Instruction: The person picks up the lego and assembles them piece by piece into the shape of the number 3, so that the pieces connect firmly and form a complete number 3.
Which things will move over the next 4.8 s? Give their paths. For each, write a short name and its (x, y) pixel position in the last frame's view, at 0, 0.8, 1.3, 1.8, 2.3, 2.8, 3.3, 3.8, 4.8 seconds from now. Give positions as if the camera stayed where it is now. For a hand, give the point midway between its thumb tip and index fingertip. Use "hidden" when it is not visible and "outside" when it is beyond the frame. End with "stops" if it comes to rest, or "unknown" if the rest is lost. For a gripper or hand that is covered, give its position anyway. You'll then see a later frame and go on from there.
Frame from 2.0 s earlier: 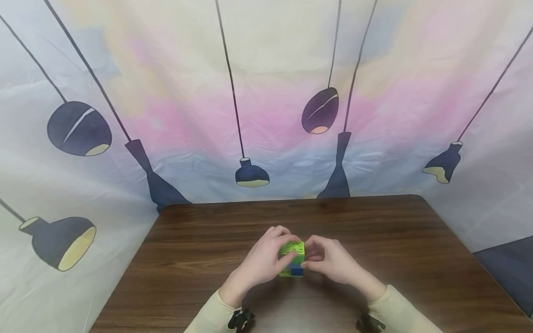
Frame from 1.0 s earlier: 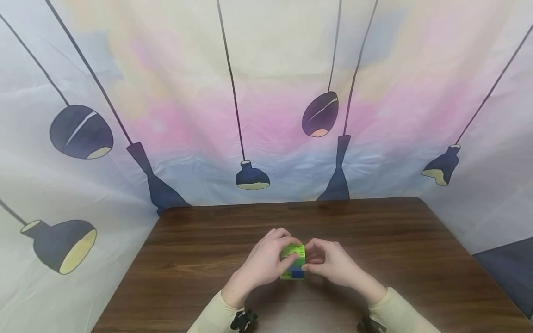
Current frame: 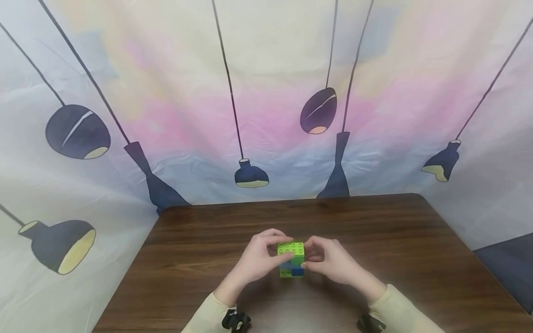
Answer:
left hand: (287, 250) (282, 252) (275, 262) (274, 262) (274, 258) (275, 257) (275, 259) (277, 262) (280, 271)

